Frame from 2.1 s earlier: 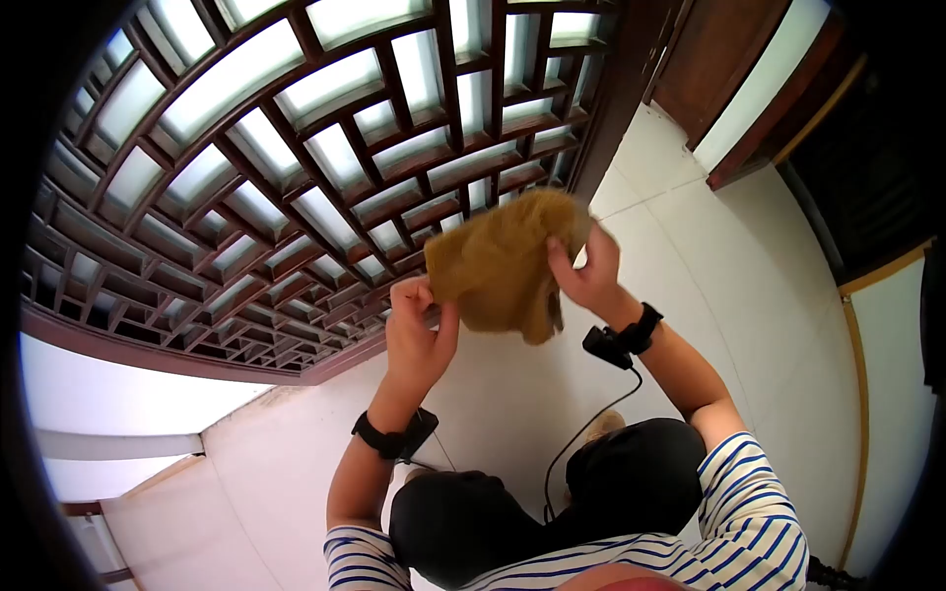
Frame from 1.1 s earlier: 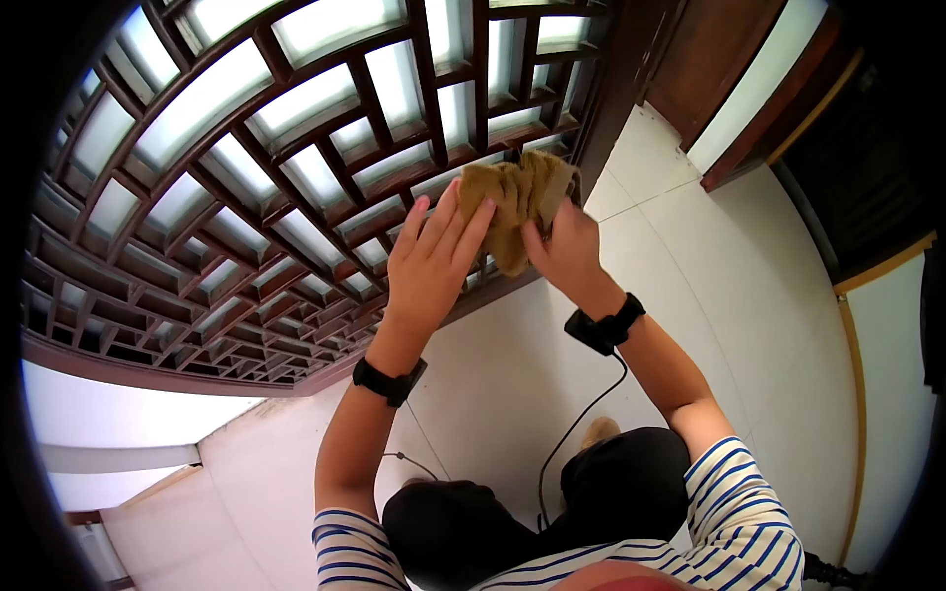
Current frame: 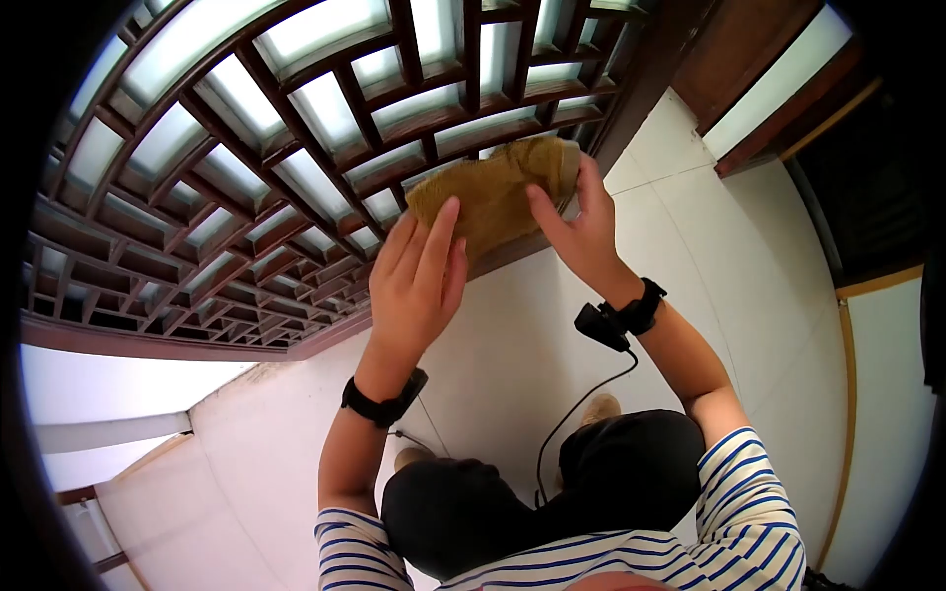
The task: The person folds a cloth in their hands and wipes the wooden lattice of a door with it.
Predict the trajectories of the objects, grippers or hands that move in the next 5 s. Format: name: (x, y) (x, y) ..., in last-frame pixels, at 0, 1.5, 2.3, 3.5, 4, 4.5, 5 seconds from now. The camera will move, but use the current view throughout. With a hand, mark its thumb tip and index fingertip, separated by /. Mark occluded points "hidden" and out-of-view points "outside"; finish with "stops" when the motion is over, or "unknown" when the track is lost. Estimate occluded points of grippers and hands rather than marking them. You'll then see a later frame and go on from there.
mustard-brown cloth: (494, 195) (490, 301) (461, 233) (469, 257) (447, 240) (441, 247) (438, 227)
left hand: (458, 240)/(460, 201) (458, 314)/(464, 281) (450, 278)/(462, 246) (462, 311)/(481, 277) (456, 275)/(457, 233) (455, 274)/(455, 236) (444, 284)/(448, 239)
right hand: (531, 189)/(548, 157) (499, 292)/(518, 276) (486, 254)/(500, 240) (507, 258)/(512, 244) (508, 233)/(506, 227) (503, 252)/(500, 245) (485, 250)/(485, 240)

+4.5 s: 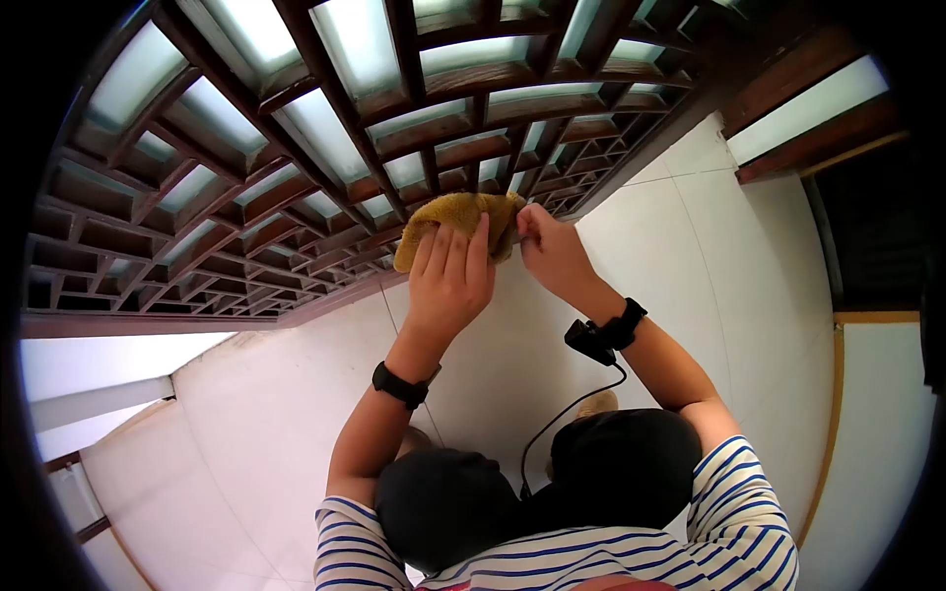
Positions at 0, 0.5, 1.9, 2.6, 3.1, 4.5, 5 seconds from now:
mustard-brown cloth: (461, 222) (468, 201) (465, 219) (437, 212) (443, 261) (448, 261) (280, 96)
left hand: (475, 254)/(482, 212) (466, 267)/(479, 218) (461, 257)/(469, 229) (431, 268)/(443, 226) (408, 291)/(411, 246) (427, 295)/(428, 259) (298, 195)/(266, 126)
right hand: (527, 233)/(525, 226) (519, 235)/(523, 225) (497, 257)/(509, 234) (460, 239)/(461, 221) (484, 281)/(508, 268) (501, 293)/(506, 285) (304, 173)/(255, 152)

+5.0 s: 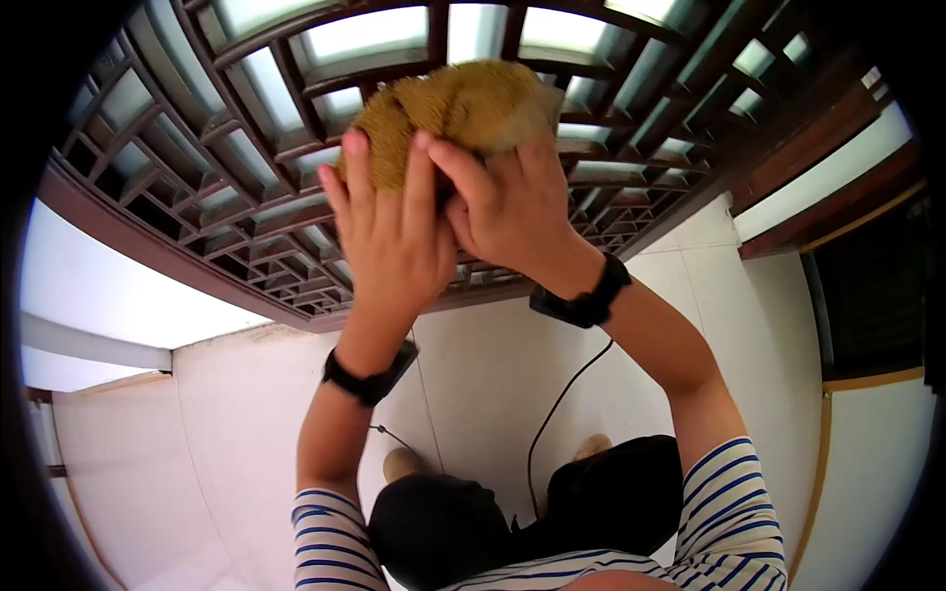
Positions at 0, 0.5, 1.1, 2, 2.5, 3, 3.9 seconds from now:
mustard-brown cloth: (448, 115) (448, 196) (472, 292) (521, 160) (510, 168) (526, 112) (486, 227)
left hand: (429, 196)/(427, 133) (444, 244)/(443, 212) (443, 336)/(462, 304) (473, 136)/(492, 101) (464, 205)/(484, 152) (495, 133)/(502, 90) (466, 243)/(470, 208)
right hand: (446, 180)/(429, 149) (455, 239)/(438, 210) (500, 322)/(482, 302) (527, 264)/(524, 201) (537, 250)/(552, 223) (510, 217)/(535, 181) (488, 288)/(485, 271)

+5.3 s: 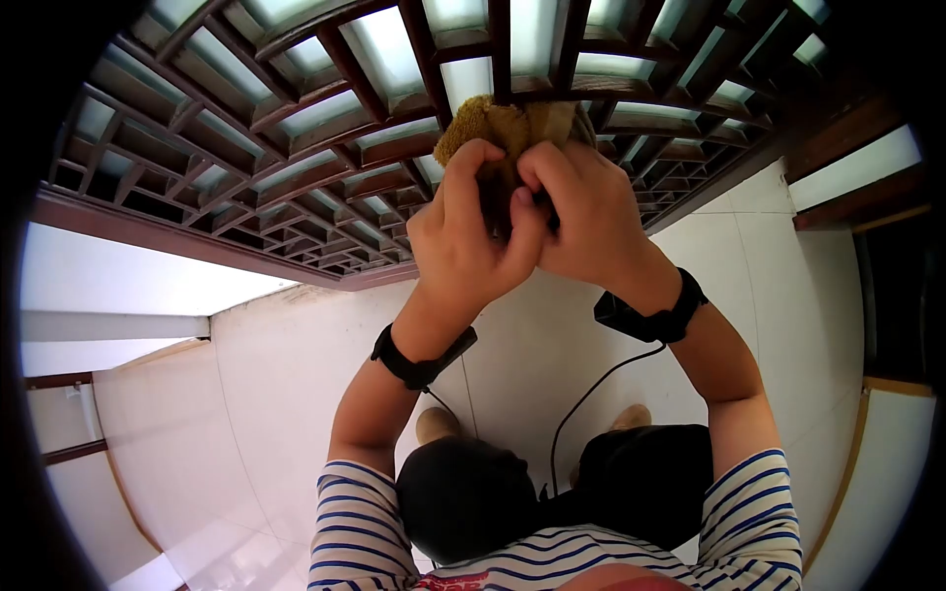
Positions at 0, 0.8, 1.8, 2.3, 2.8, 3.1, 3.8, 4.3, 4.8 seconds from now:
mustard-brown cloth: (510, 133) (520, 202) (555, 164) (554, 180) (521, 193) (517, 177) (517, 219) (538, 188) (538, 187)
left hand: (514, 193)/(491, 147) (512, 255)/(510, 225) (563, 213)/(545, 164) (551, 218)/(536, 177) (509, 259)/(501, 218) (513, 242)/(498, 196) (520, 263)/(518, 241) (517, 219)/(534, 199) (525, 208)/(531, 201)
right hand: (516, 203)/(530, 180) (531, 240)/(528, 232) (580, 239)/(574, 227) (568, 244)/(568, 234) (533, 260)/(526, 245) (515, 254)/(514, 224) (532, 270)/(537, 257) (564, 215)/(566, 210) (560, 215)/(562, 218)

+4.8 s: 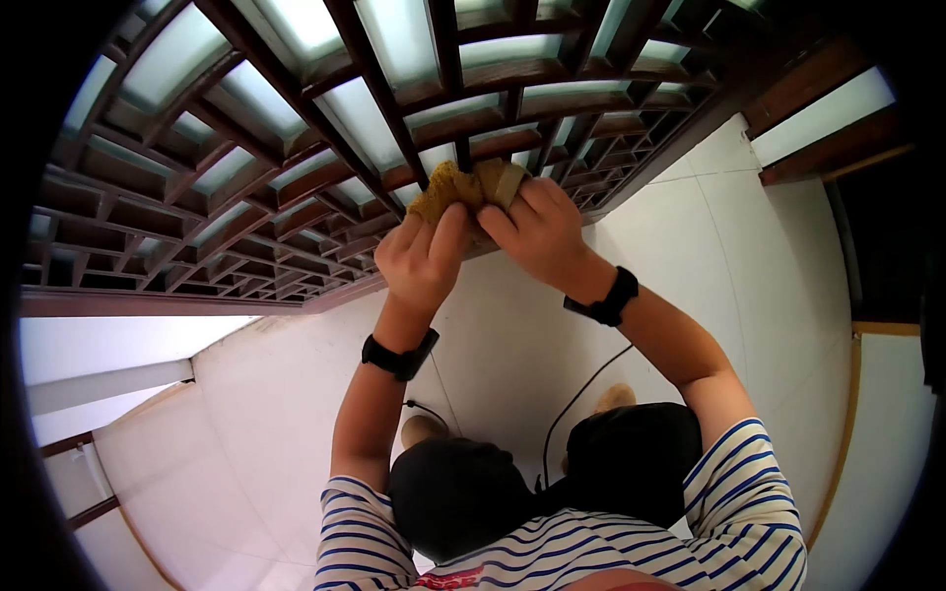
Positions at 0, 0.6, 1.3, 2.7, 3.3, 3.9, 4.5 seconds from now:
mustard-brown cloth: (467, 189) (473, 234) (478, 246) (431, 256) (388, 232) (421, 275) (401, 255)
left hand: (458, 212)/(460, 205) (468, 265)/(468, 263) (468, 274)/(468, 272) (422, 297)/(426, 271) (401, 260)/(397, 238) (406, 302)/(399, 275) (387, 274)/(390, 250)
right hand: (495, 214)/(496, 217) (508, 260)/(507, 253) (500, 267)/(507, 271) (486, 297)/(459, 281) (438, 272)/(400, 237) (483, 318)/(442, 281) (446, 327)/(395, 302)

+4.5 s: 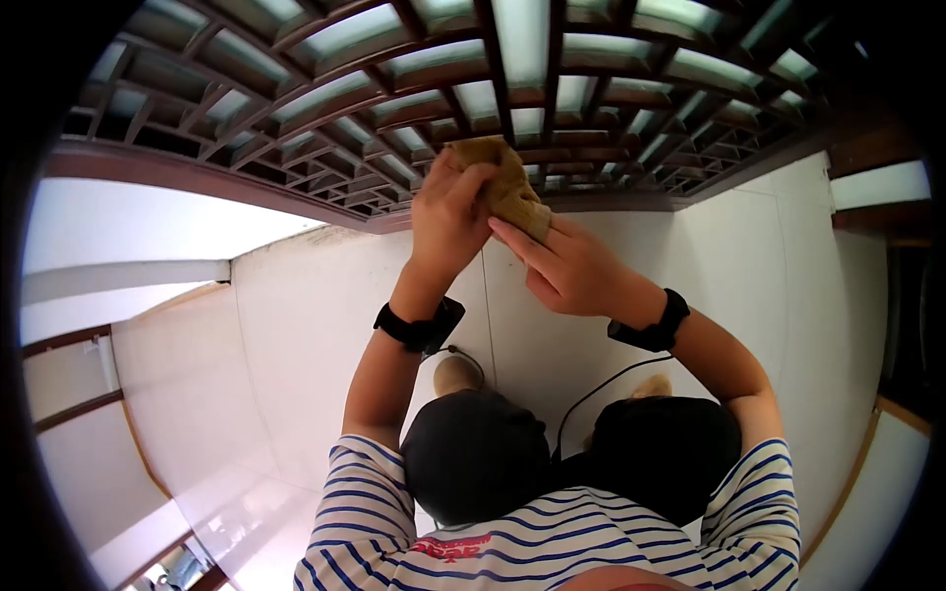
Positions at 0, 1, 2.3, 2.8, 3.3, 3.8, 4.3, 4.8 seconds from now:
mustard-brown cloth: (503, 180) (505, 149) (542, 216) (541, 170) (565, 199) (596, 182) (585, 176) (560, 215)
left hand: (480, 197)/(492, 173) (504, 183)/(501, 178) (513, 242)/(523, 211) (525, 196)/(529, 171) (553, 205)/(563, 194) (560, 202)/(573, 181) (556, 211)/(577, 196) (523, 241)/(538, 223)
right hand: (531, 265)/(490, 224) (515, 216)/(513, 181) (572, 259)/(555, 239) (556, 212)/(560, 202) (585, 233)/(584, 232) (628, 200)/(629, 198) (596, 217)/(596, 214) (592, 242)/(585, 227)

